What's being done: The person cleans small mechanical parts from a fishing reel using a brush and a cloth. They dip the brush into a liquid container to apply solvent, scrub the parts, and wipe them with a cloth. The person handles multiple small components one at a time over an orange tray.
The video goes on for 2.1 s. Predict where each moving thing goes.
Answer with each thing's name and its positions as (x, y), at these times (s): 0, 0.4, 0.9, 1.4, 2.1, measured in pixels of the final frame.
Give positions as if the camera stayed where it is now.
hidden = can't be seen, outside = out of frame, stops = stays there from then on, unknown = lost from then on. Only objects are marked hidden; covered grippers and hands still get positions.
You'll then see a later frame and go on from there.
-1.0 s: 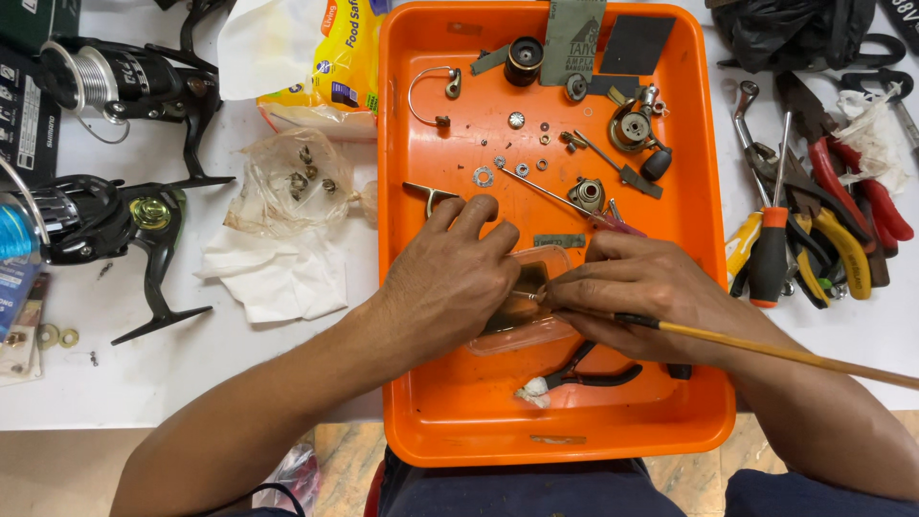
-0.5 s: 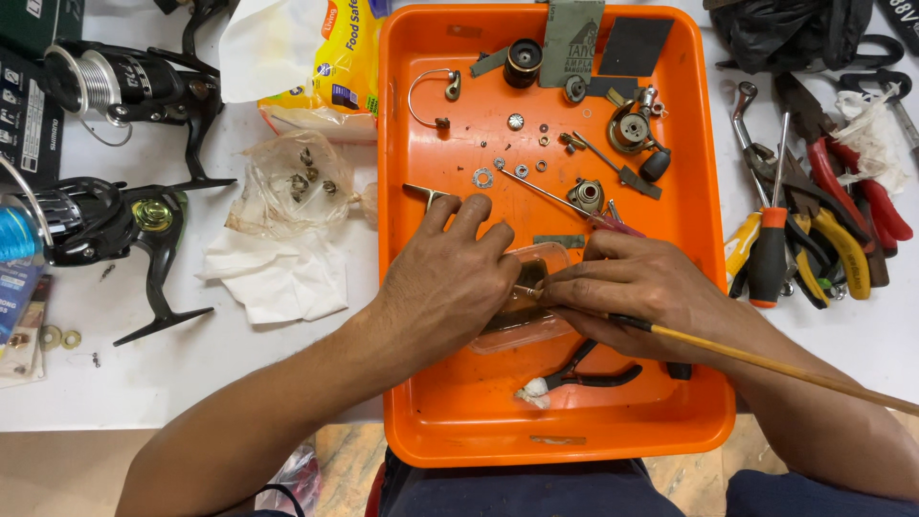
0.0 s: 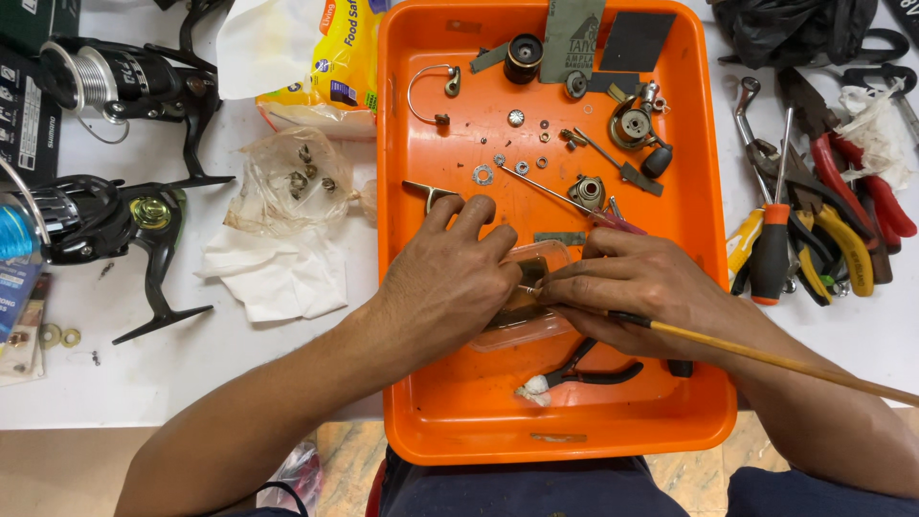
long wooden-handled brush: (729, 345) (732, 335) (732, 333) (724, 337) (730, 323)

